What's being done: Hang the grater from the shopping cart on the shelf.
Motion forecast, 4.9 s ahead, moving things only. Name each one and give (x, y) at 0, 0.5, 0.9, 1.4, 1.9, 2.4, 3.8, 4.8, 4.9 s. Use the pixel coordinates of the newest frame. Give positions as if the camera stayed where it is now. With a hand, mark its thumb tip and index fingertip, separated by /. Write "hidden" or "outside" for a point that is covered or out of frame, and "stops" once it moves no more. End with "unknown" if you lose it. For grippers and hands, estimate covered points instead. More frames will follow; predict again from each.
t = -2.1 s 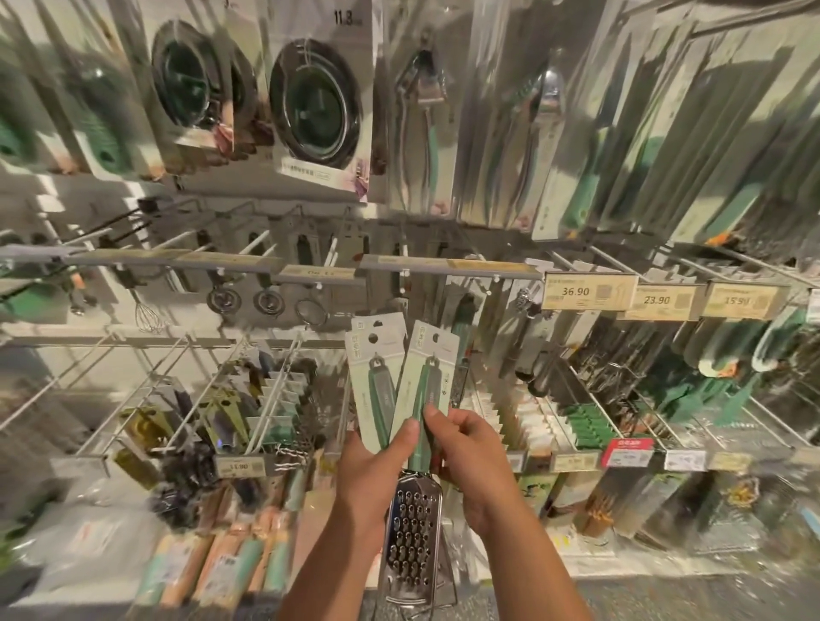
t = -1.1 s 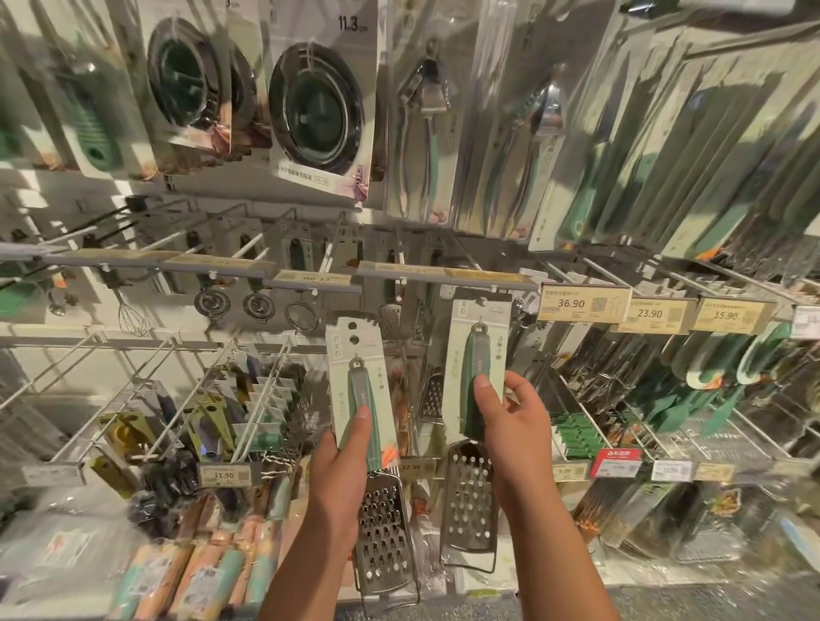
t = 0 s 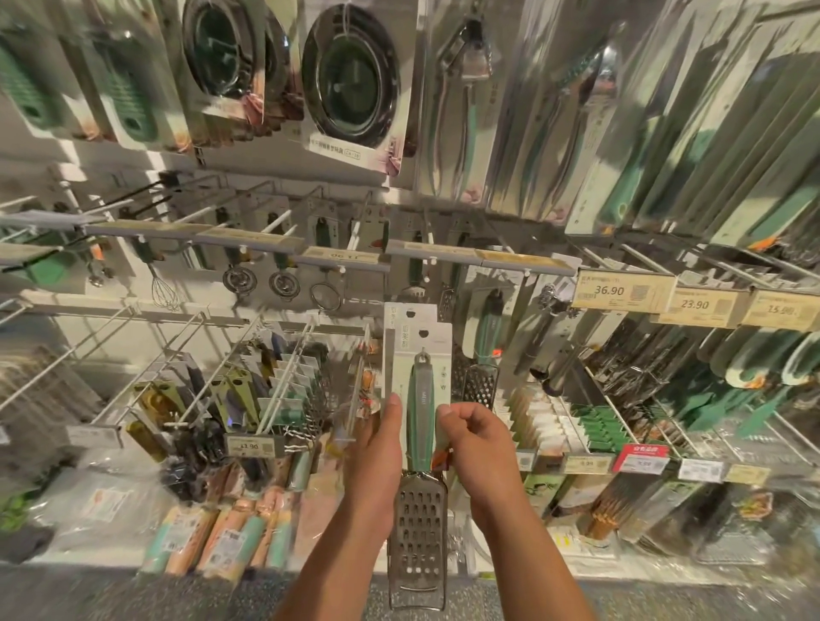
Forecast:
green-handled flat grater: (420, 464) (477, 440) (502, 407) (486, 399) (485, 336) hidden hidden hidden hidden
green-handled flat grater: hidden (405, 432) (402, 431) (398, 433) (413, 443) (433, 452) (473, 341) hidden hidden
green-handled flat grater: hidden hidden hidden hidden hidden (401, 416) (403, 422) (482, 414) (484, 414)
left hand: (395, 379)/(389, 386) (391, 395)/(367, 397) (390, 395)/(366, 392) (385, 396)/(365, 391) (404, 404)/(401, 399) (395, 414)/(405, 418) (397, 410)/(381, 395) (454, 428)/(459, 410) (452, 425)/(458, 407)
right hand: (440, 409)/(438, 422) (498, 392)/(495, 397) (529, 357)/(523, 365) (515, 354)/(512, 368) (449, 406)/(442, 409) (460, 419)/(461, 433) (475, 386)/(468, 387) (507, 379)/(495, 391) (509, 374)/(498, 387)

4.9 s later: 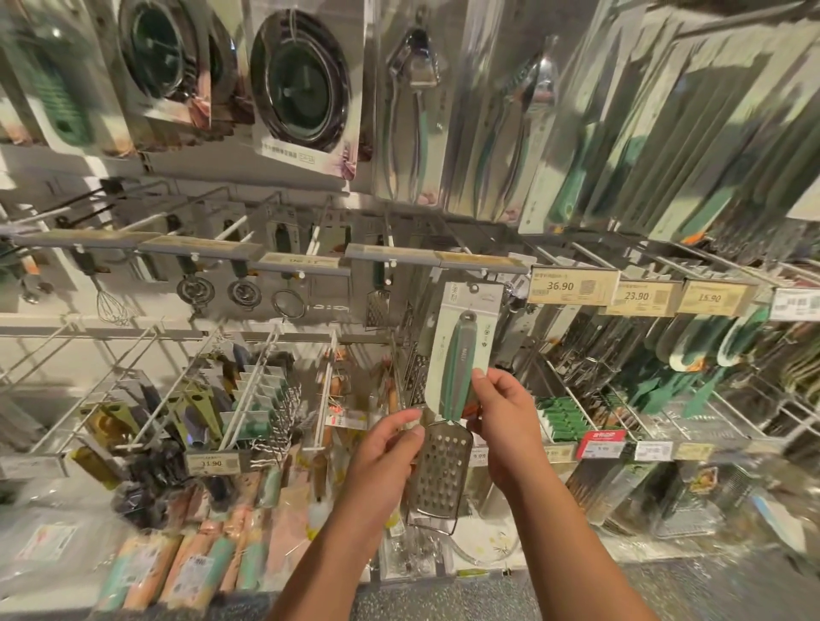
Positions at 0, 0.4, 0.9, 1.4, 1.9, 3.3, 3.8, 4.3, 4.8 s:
green-handled flat grater: (451, 412) (439, 387) (449, 354) (449, 354) hidden hidden hidden hidden hidden
left hand: (419, 425)/(425, 407) (402, 411)/(402, 394) (420, 417)/(425, 403) (561, 560)/(567, 564) outside outside outside outside outside
right hand: (473, 372)/(463, 384) (468, 352)/(463, 361) (472, 424)/(470, 428) outside outside outside outside outside outside

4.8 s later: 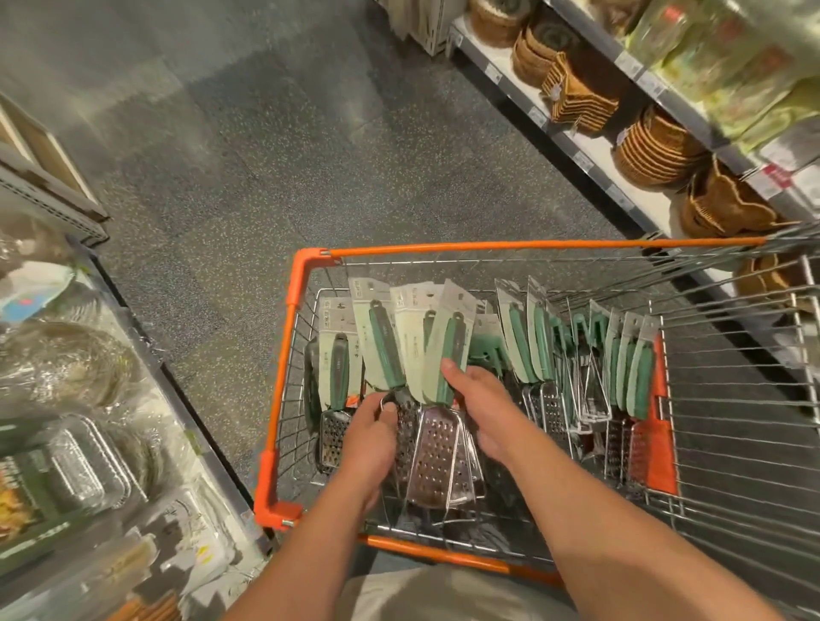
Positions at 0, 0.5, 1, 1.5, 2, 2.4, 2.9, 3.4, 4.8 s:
green-handled flat grater: (443, 397) (468, 410) (459, 430) (442, 434) (432, 436) (453, 427) (542, 511) outside hidden
green-handled flat grater: hidden (444, 389) (437, 403) (411, 414) (403, 414) (416, 398) (466, 467) outside hidden
green-handled flat grater: hidden hidden hidden hidden hidden hidden (400, 450) outside hidden
green-handled flat grater: (395, 384) (400, 375) (395, 393) (374, 405) (364, 400) (374, 383) (377, 473) outside hidden
left hand: (388, 402)/(381, 387) (396, 390)/(393, 377) (401, 413)/(394, 392) (444, 444)/(395, 406) (438, 444)/(371, 390) (435, 436)/(396, 383) (473, 483)/(419, 460) outside unknown
right hand: (438, 355)/(442, 365) (465, 369)/(451, 371) (458, 378)/(443, 375) (459, 362)/(435, 368) (456, 368)/(435, 377) (426, 376)/(428, 367) (467, 426)/(456, 405) outside unknown

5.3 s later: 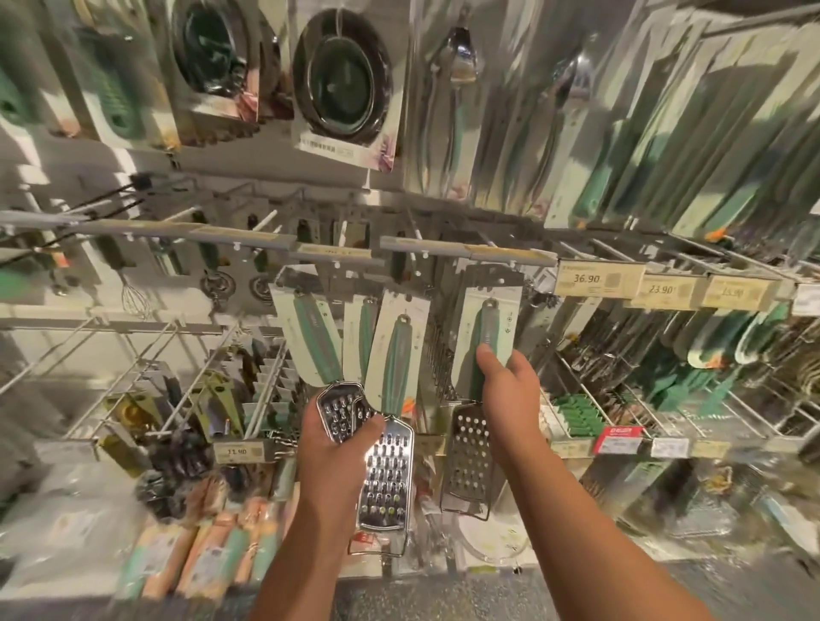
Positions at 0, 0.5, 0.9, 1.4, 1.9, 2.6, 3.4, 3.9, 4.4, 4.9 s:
green-handled flat grater: (477, 397) (480, 349) (480, 349) (480, 349) hidden hidden hidden hidden hidden hidden
green-handled flat grater: (391, 416) (396, 427) (403, 422) (447, 416) (484, 405) (462, 353) (473, 353) stops
green-handled flat grater: (364, 382) (367, 394) (375, 391) (401, 402) (413, 403) (411, 403) (448, 410) (441, 398) (407, 346) (411, 318)
green-handled flat grater: (333, 380) (336, 398) (343, 396) (360, 390) (368, 387) (365, 390) (383, 391) (363, 390) (339, 395) (383, 422)
left hand: (384, 412)/(335, 374) (392, 423)/(330, 390) (390, 420)/(331, 395) (390, 416)/(339, 389) (397, 417)/(349, 385) (396, 419)/(347, 389) (405, 420)/(397, 394) (384, 427)/(387, 400) (357, 414)/(361, 394) (383, 457)/(390, 445)
right hand: (483, 344)/(481, 341) (432, 370)/(423, 380) (401, 383)/(414, 396) (440, 375)/(452, 366) (487, 367)/(497, 357) (457, 364)/(459, 372) (441, 383)/(435, 375) (434, 370)/(429, 360) (399, 349)/(417, 348) (380, 364)/(375, 374)

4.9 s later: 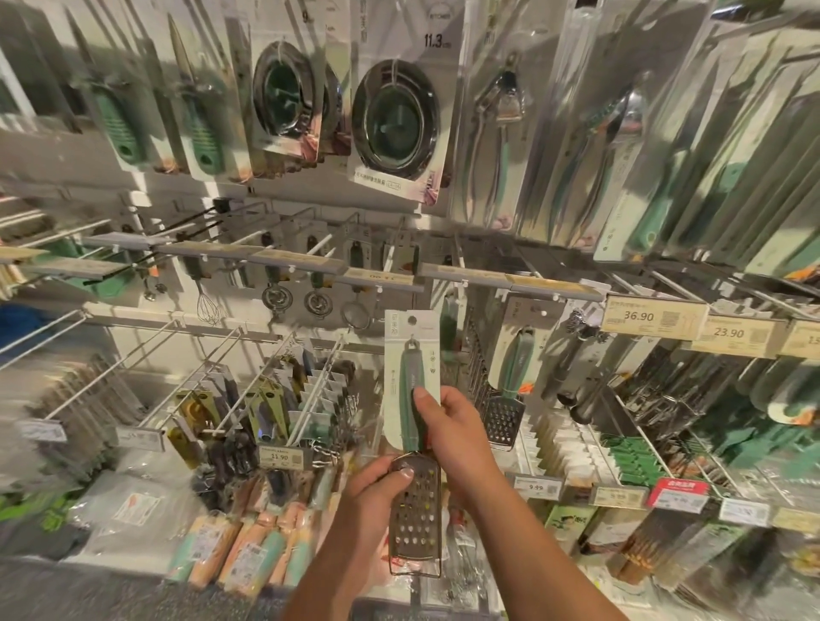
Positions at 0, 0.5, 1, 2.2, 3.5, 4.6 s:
green-handled flat grater: (414, 446) (446, 424) (448, 368) hidden hidden hidden
left hand: (411, 481)/(418, 470) (404, 456)/(418, 450) (384, 445)/(396, 436) outside unknown
right hand: (414, 387)/(409, 397) (453, 368)/(446, 379) (454, 361)/(460, 383) outside unknown

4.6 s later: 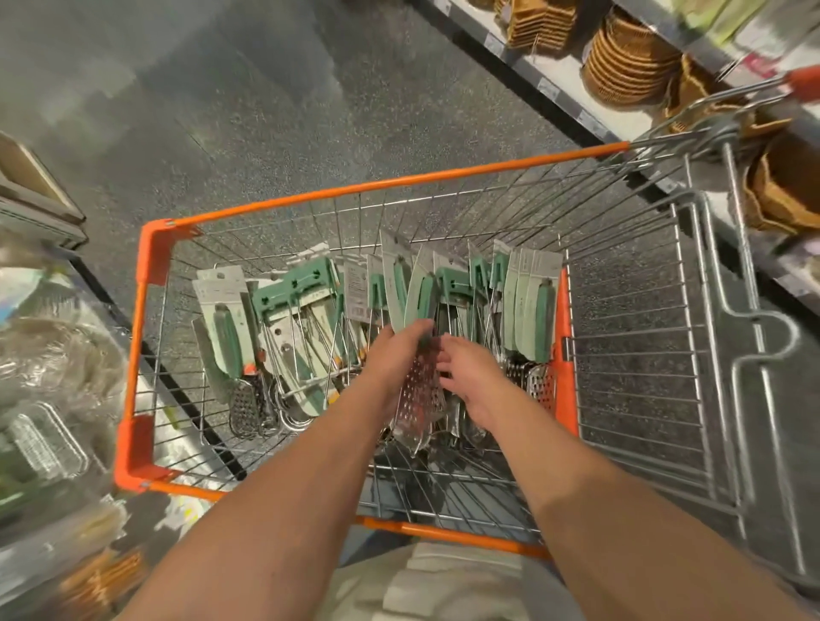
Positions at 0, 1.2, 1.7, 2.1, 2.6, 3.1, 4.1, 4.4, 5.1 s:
bunch of green-handled graters: (414, 339) (434, 348) (473, 370) (474, 369) (459, 366) (454, 369) (403, 376) (218, 561) hidden
bunch of green-handled graters: (530, 352) (532, 352) (520, 358) (507, 351) (515, 353) (517, 357) (466, 332) (309, 431) outside
left hand: (440, 315)/(413, 333) (454, 341)/(436, 342) (492, 367)/(462, 371) (509, 357)/(446, 356) (492, 341)/(420, 347) (490, 350)/(418, 342) (408, 337)/(433, 348) (293, 469)/(274, 438) outside
right hand: (441, 341)/(423, 354) (553, 344)/(551, 337) (514, 364)/(536, 362) (500, 352)/(535, 356) (501, 360)/(519, 347) (508, 362)/(532, 350) (461, 342)/(450, 310) (309, 446)/(294, 424) outside

